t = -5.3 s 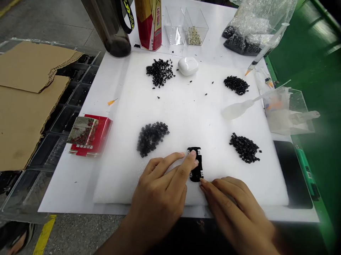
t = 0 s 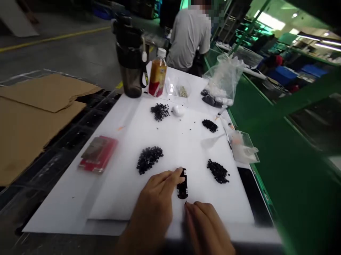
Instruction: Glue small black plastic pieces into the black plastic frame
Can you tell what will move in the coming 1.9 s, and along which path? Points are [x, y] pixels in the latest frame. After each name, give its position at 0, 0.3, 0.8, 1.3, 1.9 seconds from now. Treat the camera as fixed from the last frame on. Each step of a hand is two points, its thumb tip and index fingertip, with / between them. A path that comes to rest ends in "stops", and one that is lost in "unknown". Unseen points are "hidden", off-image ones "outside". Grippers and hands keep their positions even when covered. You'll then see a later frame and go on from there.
small black plastic piece: hidden hidden hidden [187, 197] [197, 200]
left hand: [167, 187]/[183, 168] [166, 186]/[184, 171] [170, 198]/[183, 194] [167, 199]/[182, 195] [166, 200]/[181, 195]
right hand: [190, 214]/[187, 208] [187, 215]/[182, 201] [192, 216]/[186, 200] [193, 205]/[190, 199] [202, 206]/[199, 201]

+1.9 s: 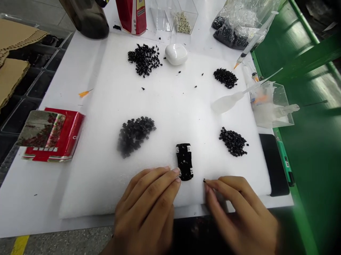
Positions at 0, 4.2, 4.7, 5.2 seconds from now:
thin metal needle tool: [314, 103] hidden [334, 100] [313, 105]

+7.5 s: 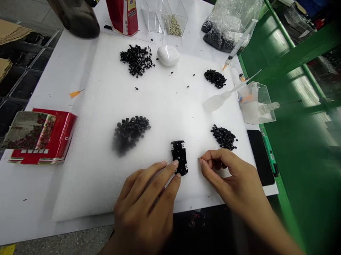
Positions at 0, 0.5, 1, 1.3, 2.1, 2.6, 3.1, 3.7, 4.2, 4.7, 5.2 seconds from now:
black plastic frame: [180, 158] [179, 158] [178, 158] [177, 158] [174, 161] [178, 159] [177, 161] [173, 159] [173, 158] [175, 159] [176, 168]
white glue bottle with thin nozzle: [216, 102] [216, 102] [216, 102] [216, 102] [216, 102] [216, 102] [216, 102] [216, 102] [216, 102] [216, 102] [238, 114]
small black plastic piece: [200, 159] [188, 171] hidden hidden hidden hidden hidden hidden hidden hidden hidden
left hand: [164, 184]/[182, 180] [167, 184]/[182, 178] [169, 184]/[181, 181] [168, 185]/[180, 180] [165, 187]/[180, 180] [165, 188]/[182, 180] [163, 177]/[184, 154] [164, 174]/[178, 150] [164, 176]/[178, 153] [164, 176]/[180, 157] [169, 173]/[184, 156]
right hand: [204, 162]/[204, 163] [196, 176]/[190, 174] [201, 181]/[186, 172] [207, 180]/[196, 173] [168, 143]/[165, 144] [194, 153]/[190, 152] [194, 150]/[193, 151] [189, 180]/[179, 174] [190, 187]/[177, 176] [211, 173]/[203, 166] [239, 108]/[235, 98]

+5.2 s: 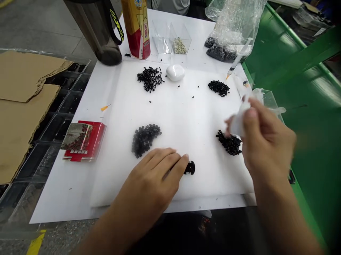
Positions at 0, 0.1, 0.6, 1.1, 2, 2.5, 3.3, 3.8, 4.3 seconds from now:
white glue bottle with thin nozzle: [240, 120] [248, 147] [245, 163] [242, 162] [247, 165] [241, 164] [238, 128] [212, 117] [212, 117]
left hand: [178, 173]/[191, 158] [179, 176]/[187, 159] [181, 172]/[187, 166] [182, 170]/[188, 165] [176, 172]/[184, 173] [176, 176]/[185, 176] [176, 176]/[193, 168] [171, 177]/[197, 174] [176, 171]/[187, 167]
right hand: [238, 115]/[235, 107] [255, 130]/[240, 131] [234, 144]/[245, 164] [229, 144]/[233, 161] [230, 149]/[250, 174] [226, 149]/[233, 157] [241, 122]/[236, 118] [298, 100]/[314, 89] [256, 147]/[269, 130]

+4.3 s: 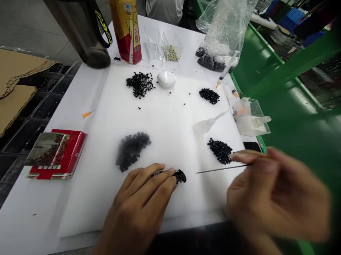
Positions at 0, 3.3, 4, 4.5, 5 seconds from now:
black plastic frame: hidden hidden [169, 198] [180, 163] [179, 163]
white glue bottle with thin nozzle: [204, 126] hidden [216, 126] [242, 176] [235, 177]
left hand: [166, 185]/[178, 180] [66, 136]/[59, 134] [174, 194]/[182, 172] [172, 174]/[176, 149] [168, 172]/[177, 152]

